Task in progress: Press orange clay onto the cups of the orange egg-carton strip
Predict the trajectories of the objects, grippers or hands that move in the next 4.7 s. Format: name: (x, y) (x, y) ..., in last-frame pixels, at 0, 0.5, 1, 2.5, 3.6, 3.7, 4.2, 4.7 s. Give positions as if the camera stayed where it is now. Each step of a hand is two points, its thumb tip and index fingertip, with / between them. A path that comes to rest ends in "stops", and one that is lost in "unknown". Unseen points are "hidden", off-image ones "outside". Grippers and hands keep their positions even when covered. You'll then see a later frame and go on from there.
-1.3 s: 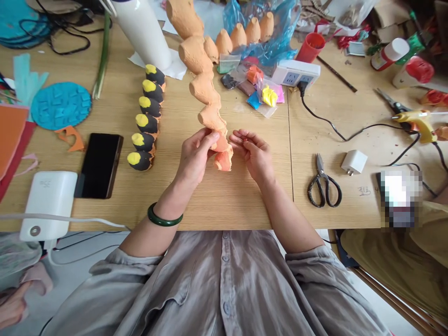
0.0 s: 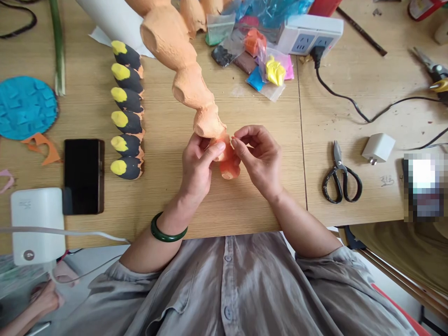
orange egg-carton strip with clay-covered cups: (195, 91) (198, 93) (193, 93) (181, 98) (184, 98) (186, 98) (210, 103) (216, 108)
left hand: (227, 139)/(219, 130) (229, 142)/(220, 131) (227, 143)/(218, 132) (220, 137)/(213, 134) (220, 133)/(211, 126) (220, 136)/(213, 131) (230, 149)/(222, 138) (236, 152)/(230, 135)
right hand: (225, 134)/(234, 139) (224, 138)/(228, 142) (227, 139)/(227, 146) (220, 152)/(217, 149) (242, 123)/(241, 140) (237, 126)/(240, 138) (215, 141)/(227, 150) (209, 145)/(223, 152)

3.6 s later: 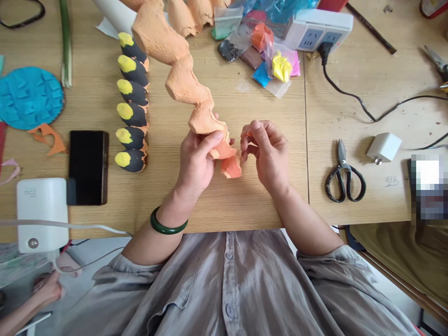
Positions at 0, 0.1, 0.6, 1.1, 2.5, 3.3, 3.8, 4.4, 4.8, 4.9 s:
orange egg-carton strip with clay-covered cups: (190, 90) (192, 90) (216, 95) (222, 101) (227, 99) (226, 102) (227, 103) (189, 84) (180, 83) (179, 87)
left hand: (225, 127)/(215, 120) (225, 130)/(218, 125) (234, 143)/(226, 132) (240, 147)/(235, 130) (231, 142)/(231, 138) (235, 147)/(228, 141) (236, 145)/(235, 137) (225, 130)/(212, 121) (218, 124)/(205, 120) (217, 123)/(204, 120)
right hand: (248, 117)/(245, 136) (243, 120)/(245, 133) (221, 134)/(232, 144) (214, 138)/(227, 147) (219, 134)/(230, 146) (224, 141)/(229, 151) (223, 129)/(233, 141) (243, 125)/(249, 124) (238, 134)/(241, 127) (239, 134)/(240, 128)

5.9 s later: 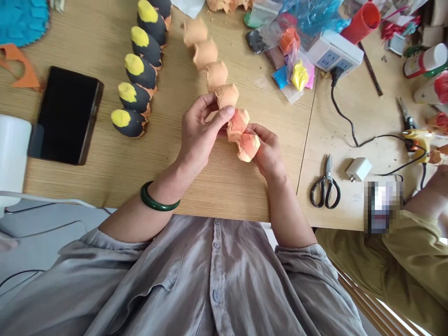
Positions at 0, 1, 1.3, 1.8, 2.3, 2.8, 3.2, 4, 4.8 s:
orange egg-carton strip with clay-covered cups: (220, 84) (229, 81) (227, 53) (218, 54) (220, 48) (222, 70) (230, 81) (231, 72) (231, 74)
left hand: (239, 100)/(225, 99) (246, 122)/(238, 108) (250, 123)/(237, 94) (246, 118)/(230, 84) (247, 123)/(235, 87) (248, 118)/(232, 104) (245, 111)/(247, 120) (251, 126)/(254, 125) (260, 141)/(264, 129)
right hand: (236, 123)/(240, 133) (258, 114)/(253, 113) (266, 113)/(259, 117) (255, 119)/(249, 120) (252, 117)/(249, 123) (245, 122)/(244, 131) (255, 114)/(251, 121) (267, 141)/(261, 139) (259, 143)/(259, 140)

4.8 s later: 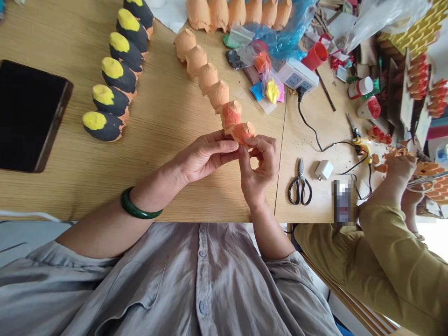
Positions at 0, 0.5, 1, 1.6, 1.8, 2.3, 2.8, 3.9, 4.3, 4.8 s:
orange egg-carton strip with clay-covered cups: (214, 87) (213, 84) (255, 96) (275, 94) (272, 95) (269, 97) (275, 95) (278, 94) (269, 100) (268, 107)
left hand: (242, 145)/(245, 135) (242, 145)/(236, 135) (249, 171)/(245, 159) (246, 144)/(241, 149) (246, 144)/(240, 148) (246, 149)/(240, 145) (246, 140)/(242, 141) (240, 128)/(237, 143) (240, 137)/(237, 140) (240, 136)/(237, 136)
right hand: (240, 147)/(241, 144) (259, 115)/(249, 119) (257, 114)/(239, 110) (270, 112)/(250, 107) (266, 111)/(248, 108) (252, 105)/(242, 110) (267, 113)/(245, 101) (274, 106)/(258, 106) (263, 105)/(253, 109) (266, 104)/(255, 107)

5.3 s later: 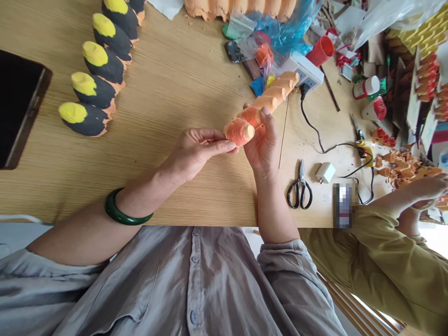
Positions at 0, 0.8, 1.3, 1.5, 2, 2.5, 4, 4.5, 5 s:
orange egg-carton strip with clay-covered cups: (267, 105) (269, 106) (276, 107) (300, 98) (280, 105) (268, 108) (269, 89) (257, 93) (230, 100)
left hand: (240, 142)/(232, 143) (241, 142)/(235, 141) (240, 147)/(242, 138) (237, 155)/(245, 140) (240, 143)/(239, 138) (238, 140)/(231, 143) (249, 154)/(238, 157) (229, 115)/(226, 140) (227, 125)/(216, 104)
right hand: (263, 98)/(252, 106) (270, 101)/(256, 106) (270, 101)/(263, 104) (266, 103)/(272, 104) (272, 101)/(261, 109) (260, 103)/(252, 106) (259, 112)/(243, 101) (259, 115)/(235, 115) (221, 131)/(221, 120)

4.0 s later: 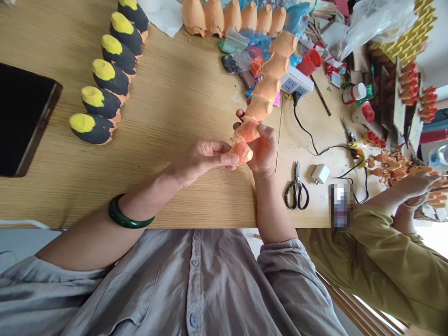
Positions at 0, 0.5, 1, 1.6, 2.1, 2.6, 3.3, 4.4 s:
orange egg-carton strip with clay-covered cups: (262, 99) (253, 102) (229, 108) (219, 119) (207, 131) (201, 129) stops
small plastic bag of orange clay: (255, 65) (255, 65) (255, 65) (255, 65) (255, 65) (256, 65) (292, 62) (237, 131)
left hand: (247, 158)/(236, 161) (227, 122)/(224, 145) (225, 132)/(214, 112) (218, 129)/(202, 105) (214, 134)/(195, 105) (209, 125)/(193, 94) (208, 128)/(209, 103) (235, 138)/(225, 137)
right hand: (254, 119)/(240, 108) (254, 121)/(232, 121) (220, 137)/(220, 127) (210, 143)/(217, 130) (216, 133)/(225, 130) (254, 75)/(262, 62) (286, 64)/(283, 52) (239, 124)/(241, 120)

